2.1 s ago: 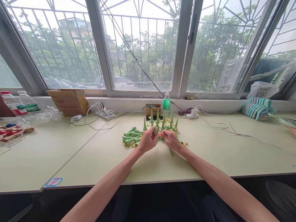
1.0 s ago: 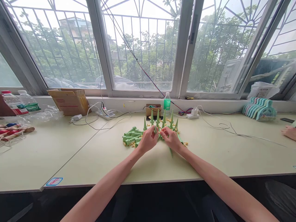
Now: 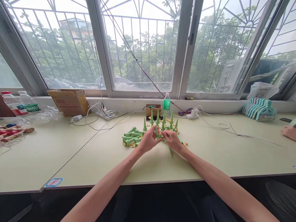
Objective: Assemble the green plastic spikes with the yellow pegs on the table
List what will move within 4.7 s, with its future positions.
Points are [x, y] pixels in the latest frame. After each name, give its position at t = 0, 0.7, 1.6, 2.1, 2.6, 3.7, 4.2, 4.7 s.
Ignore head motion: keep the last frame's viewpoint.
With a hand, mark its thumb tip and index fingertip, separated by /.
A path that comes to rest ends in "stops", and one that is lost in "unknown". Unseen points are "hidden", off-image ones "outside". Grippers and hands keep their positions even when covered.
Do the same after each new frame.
left hand: [162, 139]/[159, 132] [163, 138]/[159, 134] [162, 137]/[160, 135] [161, 134]/[158, 135] [160, 133]/[157, 135] [162, 138]/[161, 136] [160, 134]/[160, 136] [158, 131]/[157, 133]
right hand: [162, 132]/[168, 139] [162, 131]/[169, 138] [163, 131]/[169, 138] [163, 131]/[167, 141] [162, 131]/[165, 141] [163, 133]/[168, 140] [162, 132]/[160, 131] [161, 135]/[157, 132]

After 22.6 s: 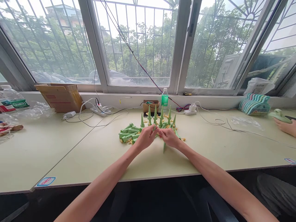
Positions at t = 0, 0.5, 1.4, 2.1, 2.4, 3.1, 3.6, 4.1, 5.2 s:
green plastic spike: [154, 129] [155, 129] [155, 130] [155, 133] [155, 133] stops

